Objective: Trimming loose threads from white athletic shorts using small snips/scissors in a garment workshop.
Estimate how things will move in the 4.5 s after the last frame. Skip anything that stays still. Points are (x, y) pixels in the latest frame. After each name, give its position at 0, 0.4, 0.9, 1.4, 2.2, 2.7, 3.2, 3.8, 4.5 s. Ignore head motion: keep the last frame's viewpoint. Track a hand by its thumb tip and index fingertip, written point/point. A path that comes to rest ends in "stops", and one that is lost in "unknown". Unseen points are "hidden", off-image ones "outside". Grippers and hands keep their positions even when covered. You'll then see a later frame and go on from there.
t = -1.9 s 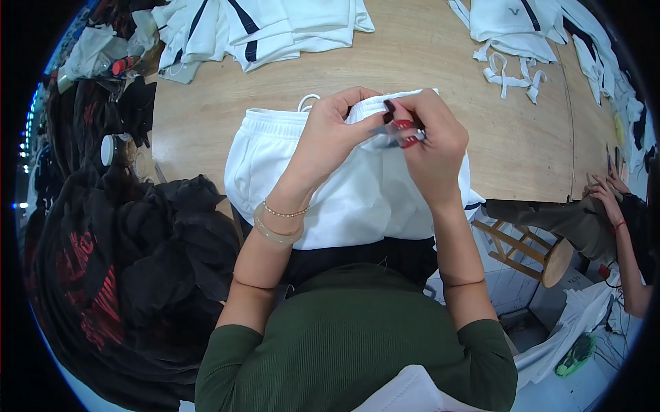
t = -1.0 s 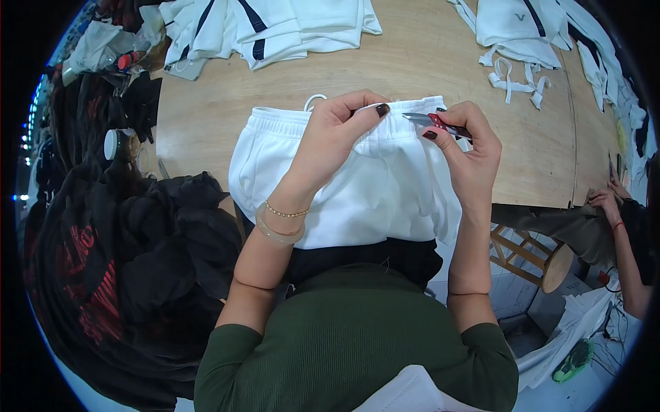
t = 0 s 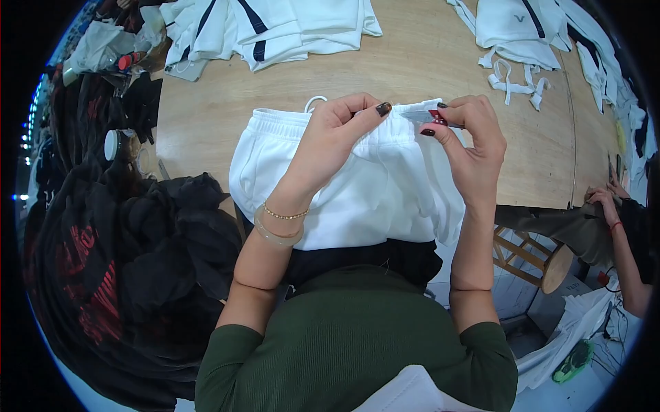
white athletic shorts: (353, 191) (358, 189) (372, 192) (361, 191) (364, 143) stops
red-handled thread snips: (434, 117) (438, 116) (430, 108) (407, 114) (436, 107) (489, 93) (496, 97) stops
folded blue banknote: hidden hidden hidden hidden outside outside (441, 57) (454, 127) (496, 142)
left hand: (382, 113)/(389, 122) (385, 109)/(390, 118) (371, 113)/(373, 121) (352, 132)/(354, 115) (298, 119)/(317, 96) (303, 119)/(317, 101) (305, 118)/(318, 100) (385, 121)/(390, 98) (421, 233)/(429, 232)
right hand: (424, 128)/(443, 120) (427, 128)/(447, 119) (421, 120)/(433, 116) (398, 130)/(391, 121) (437, 115)/(431, 100) (486, 100)/(498, 97) (436, 60)/(451, 55) (444, 127)/(450, 122) (490, 129)/(483, 112)

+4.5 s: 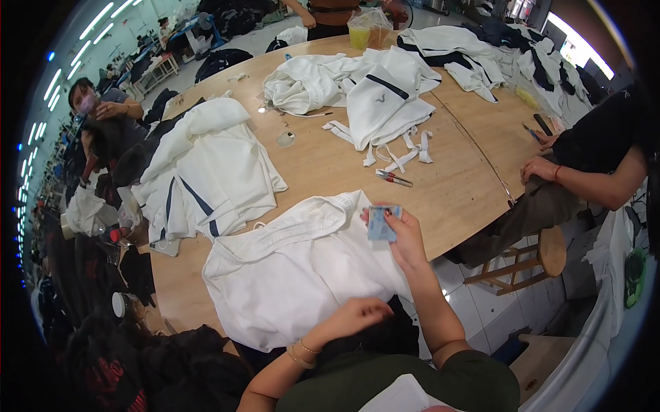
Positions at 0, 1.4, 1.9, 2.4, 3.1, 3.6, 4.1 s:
left hand: (380, 316)/(388, 312) (415, 340)/(418, 339) (424, 342)/(424, 341) (418, 326)/(424, 312) (410, 320)/(411, 308) (403, 324)/(410, 313) (403, 330)/(410, 322)
right hand: (386, 212)/(376, 204) (421, 342)/(420, 342) (408, 345)/(406, 336) (400, 342)/(396, 330) (413, 346)/(408, 334) (409, 344)/(403, 330) (422, 283)/(418, 272)

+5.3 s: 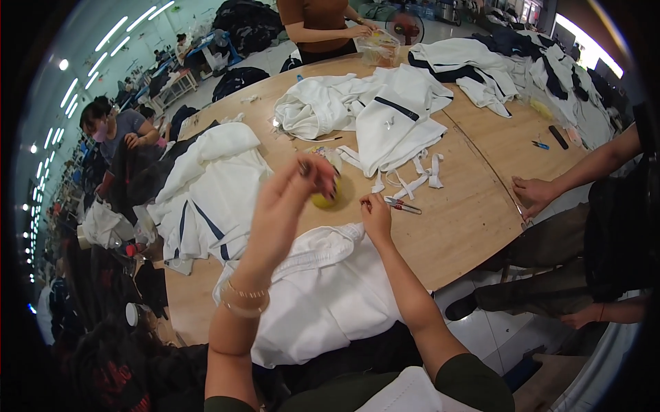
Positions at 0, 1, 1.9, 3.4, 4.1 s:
left hand: (307, 169)/(331, 173) (338, 182)/(325, 136) (330, 179)/(313, 146) (336, 179)/(325, 147) (337, 178)/(317, 148)

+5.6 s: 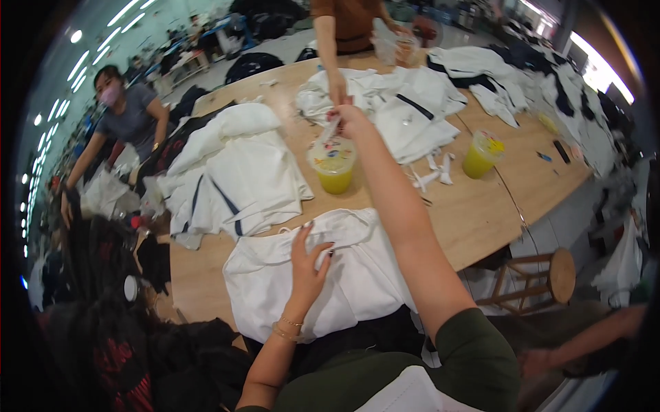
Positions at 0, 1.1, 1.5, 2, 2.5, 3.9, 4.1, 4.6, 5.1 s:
clear drinking straw: (329, 132) (377, 240) (383, 240) (376, 248) (319, 226) (285, 234) (274, 236) (280, 240) (276, 225)
clear drinking straw: (333, 128) (390, 231) (403, 238) (408, 238) (389, 241) (540, 190) (536, 191) (538, 189) (551, 214)
left hand: (328, 256)/(329, 247) (383, 283)/(389, 282) (382, 284)/(388, 282) (375, 282)/(383, 275) (349, 272)/(359, 263) (297, 259)/(313, 254) (289, 261)/(306, 258) (286, 258)/(296, 264) (293, 257)/(301, 261)
right hand: (326, 107)/(326, 111) (391, 213)/(374, 218) (418, 210)/(410, 213) (430, 206)/(428, 208) (425, 208)/(424, 204) (524, 199)/(523, 197) (519, 201)/(519, 198) (520, 204)/(520, 202) (533, 226)/(532, 224)

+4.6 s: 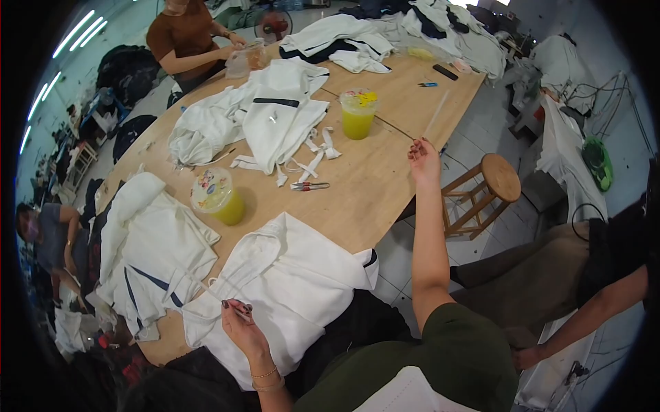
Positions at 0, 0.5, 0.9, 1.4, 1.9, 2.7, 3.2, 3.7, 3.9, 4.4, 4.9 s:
clear drinking straw: (210, 291) (199, 281) (200, 282) (205, 272) (200, 285) (231, 275) (243, 266) (218, 271) (199, 231) (248, 303) (219, 287)
clear drinking straw: (434, 117) (460, 134) (458, 136) (543, 191) (570, 132) (462, 220) (410, 129) (388, 126) (391, 128) (309, 51) (349, 95)
left hand: (224, 305)/(235, 306) (229, 301)/(238, 301) (231, 303)/(240, 303) (231, 295)/(240, 293) (229, 304)/(237, 301) (250, 297)/(262, 296) (269, 304)/(273, 295) (229, 277)/(218, 265) (203, 240)/(189, 224) (259, 305)/(250, 304) (240, 292)/(250, 293)
right hand: (423, 140)/(422, 138) (447, 153)/(446, 152) (444, 156)/(443, 155) (532, 207)/(535, 204) (566, 162)/(564, 157) (433, 233)/(432, 230) (418, 162)/(418, 155) (405, 155)/(404, 148) (408, 150)/(407, 144) (324, 44)/(319, 43) (385, 85)/(377, 86)

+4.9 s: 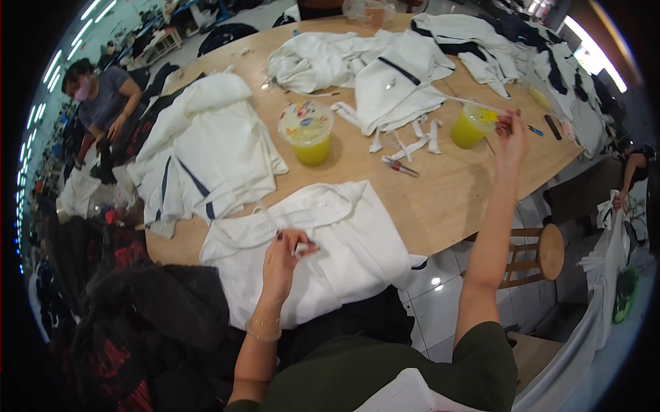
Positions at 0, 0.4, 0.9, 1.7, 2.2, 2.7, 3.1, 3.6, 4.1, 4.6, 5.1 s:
clear drinking straw: (270, 221) hidden hidden (247, 226) (260, 172) (279, 114) (290, 48) (315, 96) (314, 103) (312, 112) (315, 110)
clear drinking straw: (476, 104) (501, 167) (525, 148) (479, 103) (515, 137) (519, 152) (519, 156) (520, 158) stops
left hand: (290, 236)/(299, 241) (295, 227)/(298, 213) (303, 244)/(310, 254) (273, 243)/(274, 233) (243, 177)/(244, 163) (266, 106)/(270, 102) (274, 40)/(283, 38) (307, 108)/(299, 95) (315, 104)/(311, 105) (311, 106)/(310, 109) (311, 111)/(312, 112)
right hand: (513, 114)/(505, 111) (533, 176)/(525, 176) (546, 164)/(548, 165) (515, 116)/(510, 119) (532, 149)/(527, 149) (544, 166)/(540, 163) (548, 172)/(542, 170) stops

